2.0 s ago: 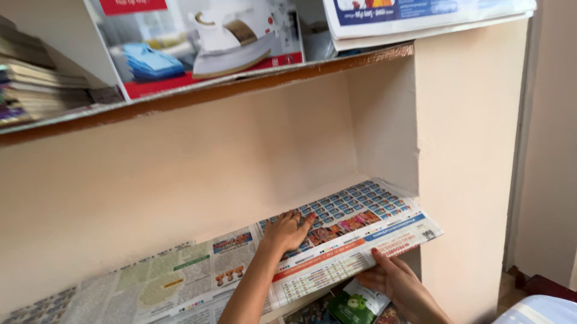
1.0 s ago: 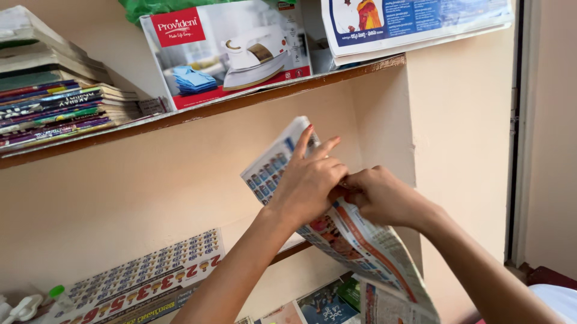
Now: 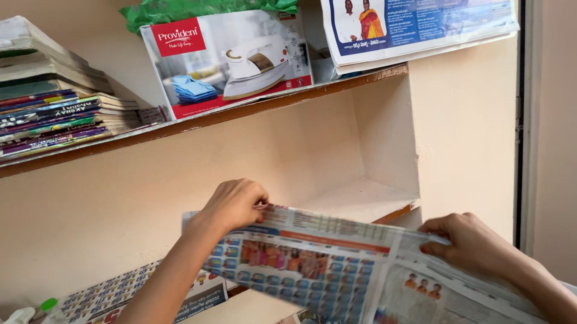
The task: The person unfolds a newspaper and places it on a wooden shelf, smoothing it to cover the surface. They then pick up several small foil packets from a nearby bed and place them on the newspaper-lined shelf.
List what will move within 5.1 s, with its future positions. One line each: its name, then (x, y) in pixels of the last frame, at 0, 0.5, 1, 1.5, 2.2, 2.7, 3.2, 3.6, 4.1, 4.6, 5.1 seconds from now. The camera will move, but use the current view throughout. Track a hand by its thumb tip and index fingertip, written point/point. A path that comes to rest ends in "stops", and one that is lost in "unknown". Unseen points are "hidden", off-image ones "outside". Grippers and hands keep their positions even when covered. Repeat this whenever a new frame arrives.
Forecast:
folded newspaper sheet: (383, 279) (364, 214) (292, 152) (292, 213) (282, 218) (281, 221) (282, 220) (281, 223) stops
left hand: (259, 215)/(261, 209) (213, 182)/(218, 179) (180, 220)/(172, 218) (203, 272)/(207, 270) (217, 276)/(233, 257) (233, 267)/(253, 255) (238, 262)/(251, 260) (242, 274)/(248, 266) (310, 228)/(293, 215) (328, 218)/(303, 207) (328, 221)/(320, 205)
right hand: (422, 248)/(419, 237) (441, 181)/(429, 174) (372, 170)/(360, 164) (356, 220)/(333, 206) (342, 224)/(320, 214) (336, 232)/(332, 211) (399, 186)/(419, 180) (393, 191)/(406, 167) (391, 193)/(394, 171) (354, 193)/(358, 170) (336, 202)/(343, 176)

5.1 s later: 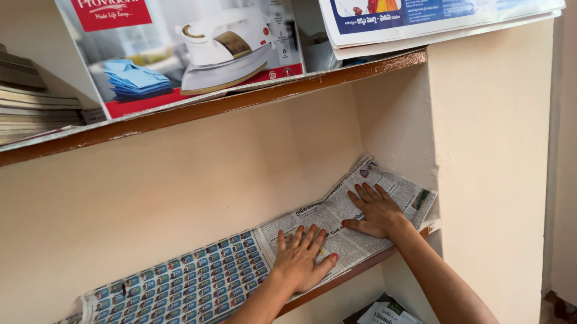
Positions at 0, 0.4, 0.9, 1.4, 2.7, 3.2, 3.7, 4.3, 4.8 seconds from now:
left hand: (334, 256)/(322, 231) (335, 260)/(320, 227) (334, 254)/(320, 227) (328, 254)/(316, 229) (341, 245)/(313, 248) (358, 224)/(321, 229) (360, 224)/(338, 207) (364, 224)/(340, 207) (351, 231)/(339, 209)
right hand: (343, 225)/(351, 191) (343, 225)/(350, 189) (364, 205)/(362, 194) (411, 214)/(409, 201) (337, 227)/(352, 203) (346, 209)/(362, 190) (343, 207)/(358, 193) (401, 224)/(415, 222) (324, 212)/(332, 211)

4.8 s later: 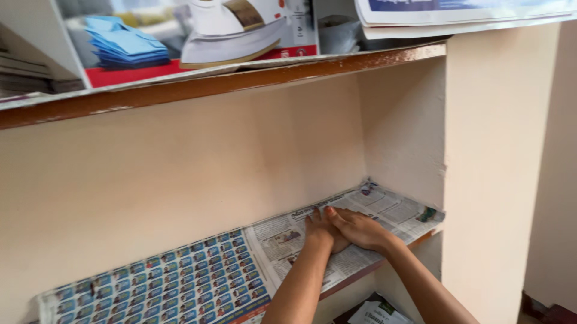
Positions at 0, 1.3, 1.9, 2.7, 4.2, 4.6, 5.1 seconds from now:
folded newspaper sheet: (261, 261) (265, 270) (267, 268) (266, 273) (260, 261) stops
left hand: (354, 232)/(340, 208) (169, 297)/(163, 274) (125, 315)/(90, 294) outside (243, 289)/(222, 274) (355, 278)/(338, 253) (361, 282)/(335, 255)
right hand: (328, 212)/(333, 210) outside/(181, 279) outside/(183, 278) outside/(183, 282) (332, 249)/(350, 223) (370, 230)/(383, 211) (393, 214)/(392, 204)

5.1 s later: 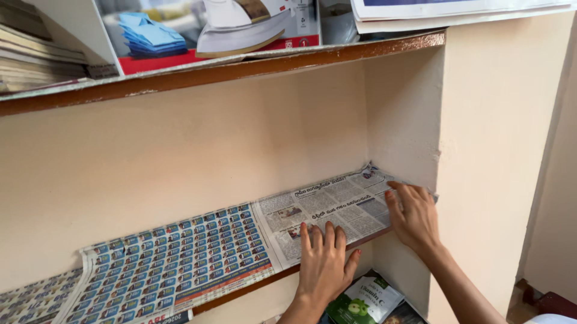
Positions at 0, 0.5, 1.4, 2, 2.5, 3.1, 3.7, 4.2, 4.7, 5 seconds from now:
folded newspaper sheet: (267, 236) (266, 237) (266, 234) (262, 242) (257, 246) (256, 244) (424, 206) stops
left hand: (357, 250)/(335, 227) (354, 241)/(332, 227) (323, 266)/(311, 242) (252, 302)/(237, 276) outside/(115, 319) (100, 318)/(61, 312) outside/(335, 321) outside outside outside
right hand: (390, 191)/(391, 184) (372, 191)/(373, 184) (406, 205)/(402, 196) (305, 277)/(302, 250) (307, 274)/(306, 251) (288, 284)/(281, 263) outside/(480, 303) outside outside outside

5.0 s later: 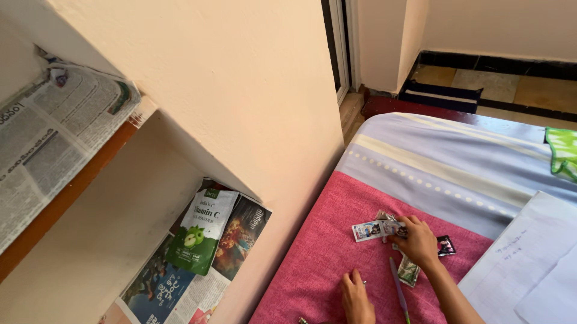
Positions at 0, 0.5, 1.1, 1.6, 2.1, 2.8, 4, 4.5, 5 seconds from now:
bunch of foil sachets: (397, 238) (390, 239) (351, 271) (351, 289) (368, 300) (365, 291) (359, 284) (357, 292) hidden
black and pink sachet: (444, 246) (444, 246) (444, 246) (431, 250) (412, 288) hidden hidden hidden hidden
left hand: (366, 297)/(355, 270) (332, 264)/(345, 260) (341, 262)/(359, 262) (328, 262)/(339, 257) (357, 274)/(358, 271) (364, 273)/(371, 272) (361, 271)/(327, 253) (365, 279)/(357, 274) (368, 265)/(365, 247)
right hand: (389, 238)/(397, 218) (393, 238)/(392, 226) (358, 261)/(366, 255) (411, 243)/(434, 234) (401, 294)/(427, 278) (373, 275)/(368, 261) (387, 294)/(394, 292) (370, 285)/(373, 276) (387, 262)/(389, 240)

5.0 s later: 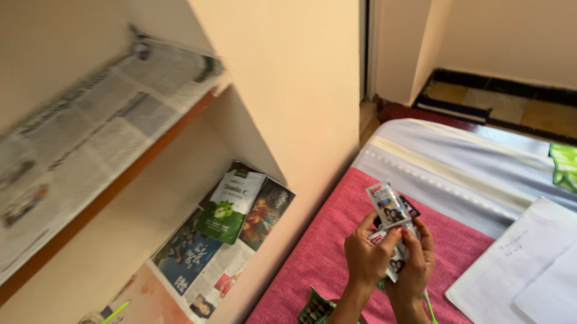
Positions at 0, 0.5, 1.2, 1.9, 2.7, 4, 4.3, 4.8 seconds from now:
bunch of foil sachets: (393, 225) (208, 181) outside outside outside outside outside outside
left hand: (397, 228)/(394, 216) (212, 200)/(196, 169) outside outside outside outside outside outside
right hand: (409, 233)/(411, 217) (245, 196)/(255, 150) outside outside outside outside outside outside

